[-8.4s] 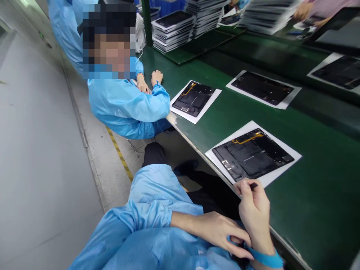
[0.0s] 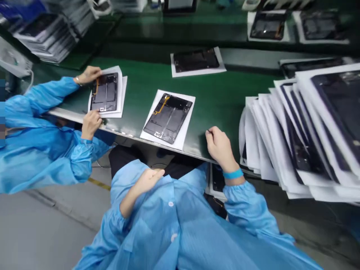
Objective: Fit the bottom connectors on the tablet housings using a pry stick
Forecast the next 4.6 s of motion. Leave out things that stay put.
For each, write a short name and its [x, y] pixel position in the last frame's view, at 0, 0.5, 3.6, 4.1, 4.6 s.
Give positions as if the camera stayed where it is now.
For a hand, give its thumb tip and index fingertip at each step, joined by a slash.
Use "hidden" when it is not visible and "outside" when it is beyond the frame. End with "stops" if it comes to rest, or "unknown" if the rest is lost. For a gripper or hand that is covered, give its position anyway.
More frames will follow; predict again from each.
black tablet housing on white sheet: hidden hidden [211, 68] [214, 66] [222, 45]
black pry stick: [210, 131] [211, 142] [203, 138] [204, 136] [204, 132]
left hand: [167, 176]/[155, 187] [173, 80]/[173, 83] [173, 96]/[172, 96] [196, 73]/[189, 70] [207, 31]/[201, 21]
right hand: [204, 138]/[207, 143] [210, 143]/[209, 148] [204, 139]/[201, 140] [204, 136]/[200, 137] [204, 132]/[202, 134]

